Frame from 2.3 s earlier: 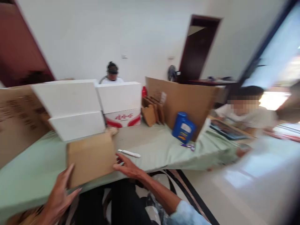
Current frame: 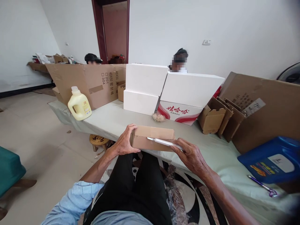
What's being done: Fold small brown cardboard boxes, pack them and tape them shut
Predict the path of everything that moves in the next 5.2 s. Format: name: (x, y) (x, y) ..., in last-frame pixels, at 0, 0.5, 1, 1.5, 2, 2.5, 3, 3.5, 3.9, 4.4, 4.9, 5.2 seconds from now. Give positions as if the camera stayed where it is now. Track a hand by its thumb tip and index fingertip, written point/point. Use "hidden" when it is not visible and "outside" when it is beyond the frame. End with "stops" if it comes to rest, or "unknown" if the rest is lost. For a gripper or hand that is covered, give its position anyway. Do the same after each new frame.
small brown cardboard box: (153, 138) (152, 140) (152, 140) (152, 140) (149, 138) (148, 138) (145, 139) (144, 140) (146, 142) stops
white utility knife: (164, 142) (165, 143) (166, 143) (165, 142) (181, 138) (179, 149) (186, 153) stops
left hand: (139, 150)/(138, 127) (139, 151)/(138, 128) (138, 152)/(139, 135) (138, 152)/(139, 139) (135, 150)/(137, 136) (133, 150)/(136, 130) (134, 146)/(134, 133) (142, 137)/(144, 137) (144, 140)/(145, 137) (145, 133)/(148, 135) (146, 132)/(146, 135) (146, 132)/(144, 134)
right hand: (172, 145)/(170, 146) (172, 145)/(172, 147) (172, 145)/(174, 148) (170, 141)/(175, 147) (185, 137)/(190, 144) (183, 146)/(184, 149) (154, 141)/(153, 137) (151, 142)/(151, 144) (152, 137)/(150, 140) (154, 134)/(150, 137) stops

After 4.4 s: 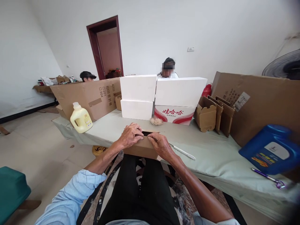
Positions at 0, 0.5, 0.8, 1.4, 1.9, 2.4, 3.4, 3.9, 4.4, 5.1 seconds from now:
small brown cardboard box: (143, 144) (144, 144) (144, 144) (144, 143) (144, 143) (144, 142) (143, 142) (144, 144) (143, 144) (140, 149)
left hand: (142, 137)/(144, 138) (142, 136)/(142, 139) (142, 135)/(141, 138) (140, 134)/(140, 138) (139, 135)/(139, 138) (138, 137)/(139, 140) (137, 136)/(138, 138) (136, 139)/(139, 142) (139, 146)/(140, 150) (135, 130)/(132, 130)
right hand: (149, 137)/(146, 140) (149, 137)/(147, 140) (150, 137)/(148, 141) (149, 137)/(148, 141) (149, 136)/(148, 141) (149, 136)/(148, 141) (149, 137)/(148, 141) (149, 137)/(147, 141) (148, 138)/(147, 142) (151, 137)/(150, 148)

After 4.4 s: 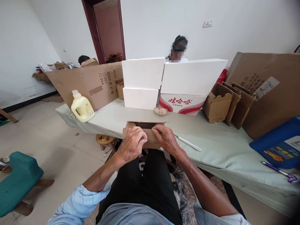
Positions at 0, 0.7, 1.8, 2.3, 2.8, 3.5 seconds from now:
small brown cardboard box: (148, 135) (144, 141) (144, 147) (144, 146) (146, 147) (146, 147)
left hand: (144, 138)/(145, 141) (139, 121)/(136, 120) (143, 141)/(139, 140) (140, 141)/(139, 138) (144, 146)/(145, 149) (143, 143)/(144, 149)
right hand: (153, 129)/(152, 133) (157, 129)/(155, 139) (156, 142)/(155, 140) stops

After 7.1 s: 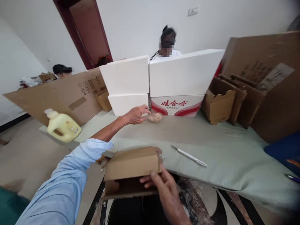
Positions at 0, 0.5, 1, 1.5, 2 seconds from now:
small brown cardboard box: (133, 171) (131, 168) (130, 157) (133, 156) (136, 150)
left hand: (142, 120)/(149, 117) (107, 166)/(119, 168) (119, 151)/(127, 142) (107, 171)/(123, 149) (112, 163)/(120, 144)
right hand: (150, 170)/(144, 165) (150, 157)/(154, 159) (143, 165)/(142, 155) (152, 167)/(155, 156) (153, 152)/(161, 146)

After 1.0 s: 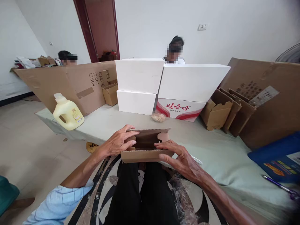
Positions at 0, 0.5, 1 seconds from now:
small brown cardboard box: (144, 146) (146, 146) (148, 141)
left hand: (135, 140)/(140, 133) (122, 156)/(135, 139) (124, 150)/(132, 135)
right hand: (159, 153)/(155, 145) (163, 157)/(167, 147) (165, 144)/(172, 140)

